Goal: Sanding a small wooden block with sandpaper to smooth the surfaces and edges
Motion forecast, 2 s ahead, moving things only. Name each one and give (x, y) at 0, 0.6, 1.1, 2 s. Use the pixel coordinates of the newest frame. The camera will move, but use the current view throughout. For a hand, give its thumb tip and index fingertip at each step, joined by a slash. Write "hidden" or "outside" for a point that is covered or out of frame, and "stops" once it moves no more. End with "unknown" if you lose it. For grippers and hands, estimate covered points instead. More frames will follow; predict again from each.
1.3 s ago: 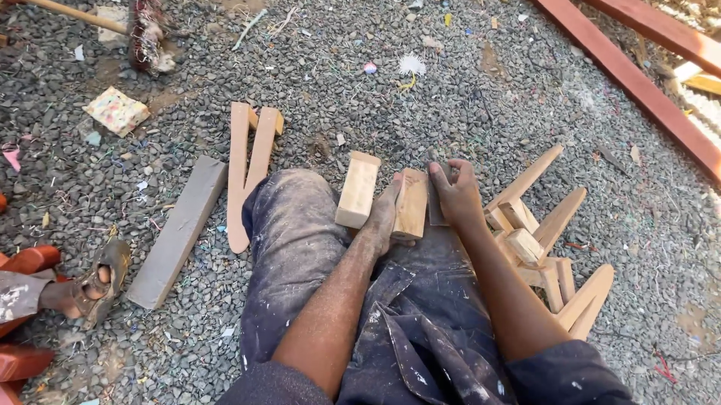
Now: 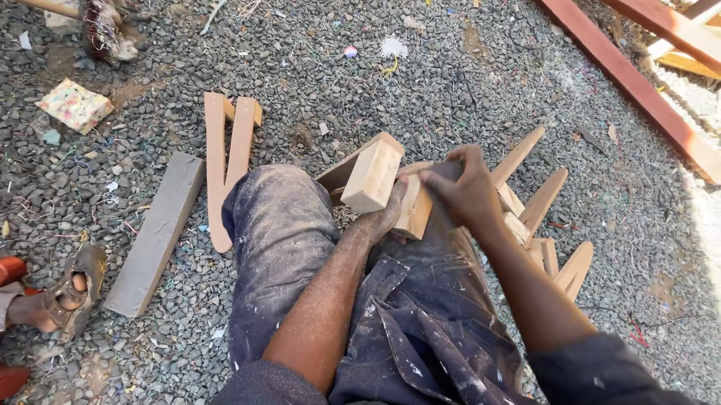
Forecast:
dark gray sandpaper: (444, 175) (436, 176) (422, 183) (418, 199)
left hand: (403, 184)/(392, 175) (403, 183)/(388, 174) (395, 161)/(383, 161) (389, 162)/(378, 162)
right hand: (418, 178)/(450, 159) (416, 186)/(438, 158) (410, 197)/(415, 173) (415, 240)/(407, 213)

